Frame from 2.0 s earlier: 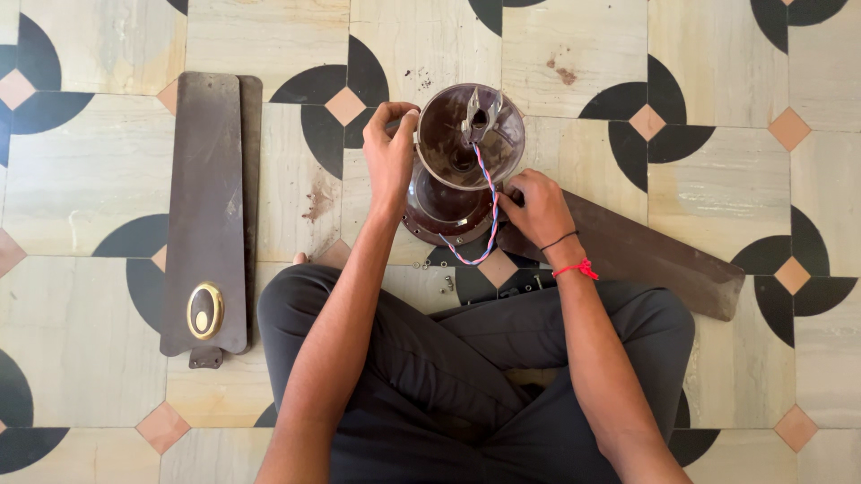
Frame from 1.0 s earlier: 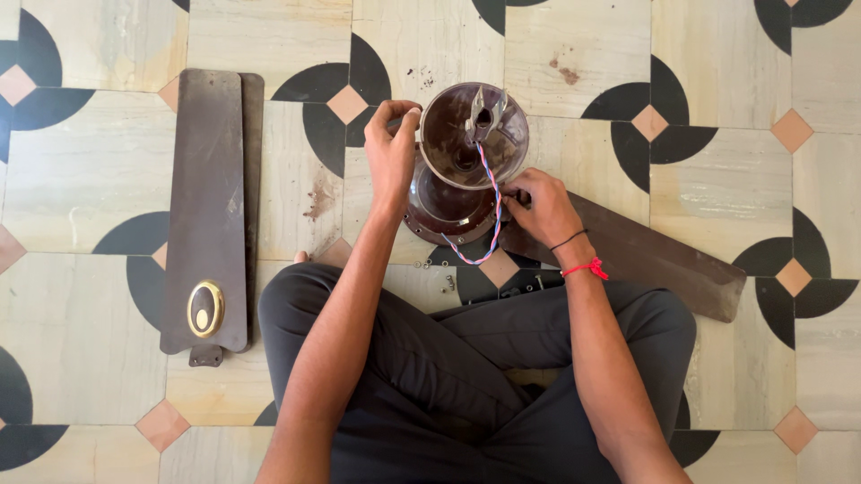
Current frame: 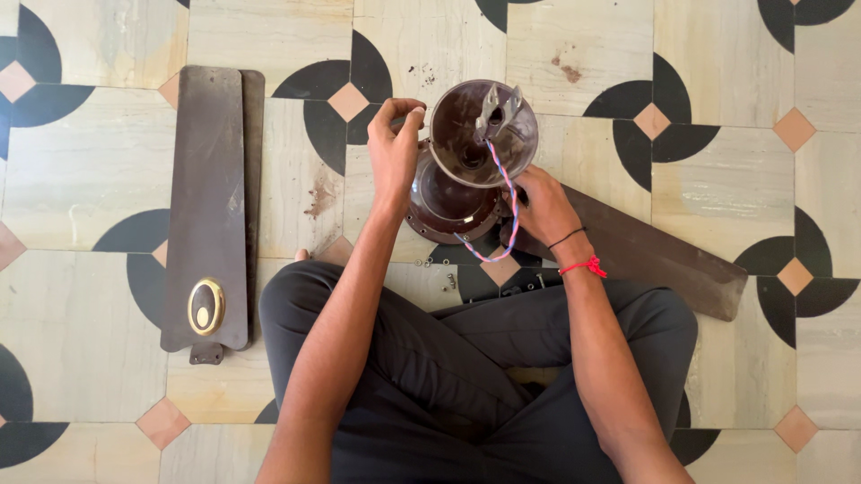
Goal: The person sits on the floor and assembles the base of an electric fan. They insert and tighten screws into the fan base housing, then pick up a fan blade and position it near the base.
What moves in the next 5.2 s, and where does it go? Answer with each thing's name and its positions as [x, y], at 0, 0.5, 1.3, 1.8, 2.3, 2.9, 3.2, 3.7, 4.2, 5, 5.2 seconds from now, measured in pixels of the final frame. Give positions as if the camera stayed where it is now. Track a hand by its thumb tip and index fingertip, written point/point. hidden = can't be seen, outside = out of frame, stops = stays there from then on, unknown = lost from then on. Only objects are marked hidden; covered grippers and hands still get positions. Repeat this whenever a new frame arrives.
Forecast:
left hand: [416, 111]/[424, 109] [466, 163]/[463, 139] [469, 174]/[472, 154] [470, 174]/[469, 153] [470, 173]/[473, 151] [470, 174]/[470, 148] stops
right hand: [507, 198]/[503, 177] [508, 196]/[507, 176] [507, 195]/[507, 175] [507, 195]/[510, 181] [519, 262]/[544, 170] [531, 261]/[545, 173] [529, 261]/[543, 173] [519, 266]/[539, 171] [468, 284]/[464, 273] [476, 268]/[465, 264] [465, 269]/[466, 259]

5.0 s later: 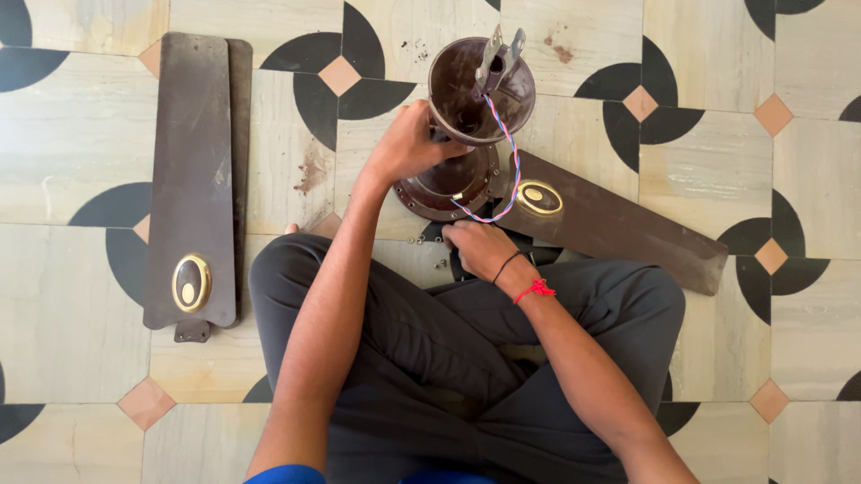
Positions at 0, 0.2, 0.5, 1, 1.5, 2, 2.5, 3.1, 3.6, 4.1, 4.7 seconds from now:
right hand: [462, 248]/[451, 244] [451, 249]/[452, 239] [451, 253]/[454, 245] [495, 200]/[495, 188] [495, 198]/[492, 185] [495, 198]/[490, 188] [493, 199]/[492, 188] [496, 197]/[494, 185] [491, 197]/[496, 188] stops

